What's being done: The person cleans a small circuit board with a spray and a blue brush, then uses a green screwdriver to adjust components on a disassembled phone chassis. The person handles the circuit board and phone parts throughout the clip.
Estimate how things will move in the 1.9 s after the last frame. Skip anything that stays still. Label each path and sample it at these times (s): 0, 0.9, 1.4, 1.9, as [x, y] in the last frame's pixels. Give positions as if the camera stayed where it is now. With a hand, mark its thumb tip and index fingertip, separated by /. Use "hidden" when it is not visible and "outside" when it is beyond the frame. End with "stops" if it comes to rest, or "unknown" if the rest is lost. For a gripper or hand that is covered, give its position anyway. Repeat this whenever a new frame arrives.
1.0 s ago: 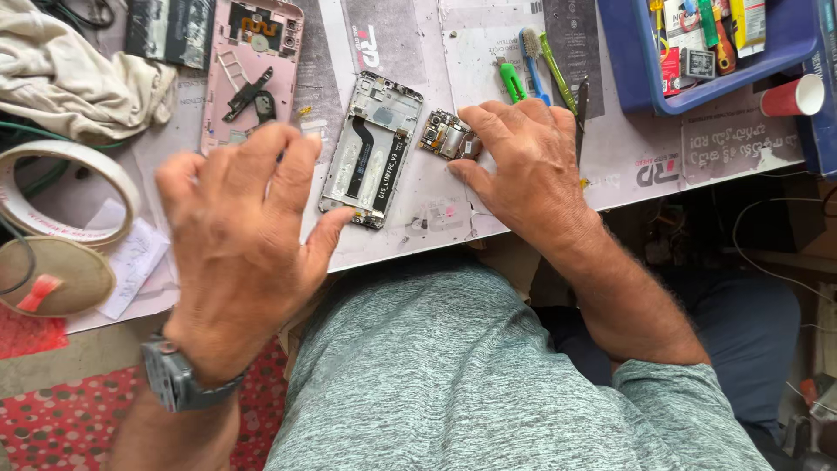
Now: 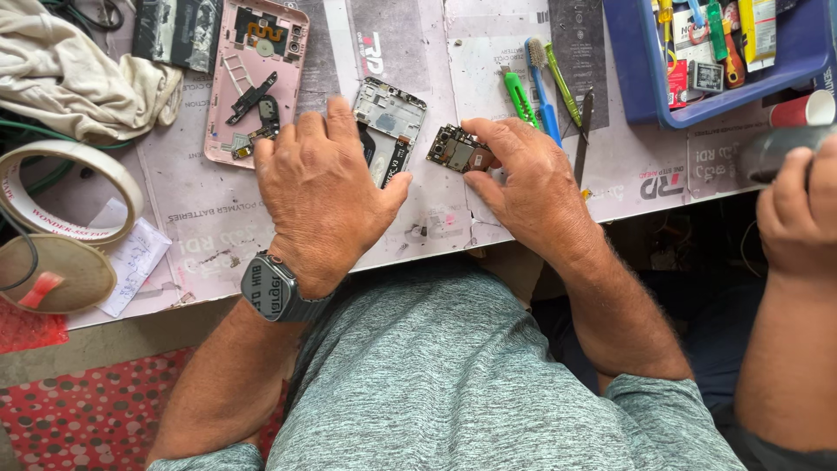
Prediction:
small circuit board: [460, 149] [444, 125] [440, 130] [427, 112]
phone chassis with black ribbon cable: [385, 137] [373, 149] [360, 139] [360, 139]
left hand: [407, 179]/[334, 107] [400, 238]/[351, 164] [370, 231]/[350, 239] [364, 236]/[347, 244]
right hand: [467, 179]/[467, 125] [449, 159]/[463, 119] [470, 154]/[491, 136] [485, 159]/[506, 151]

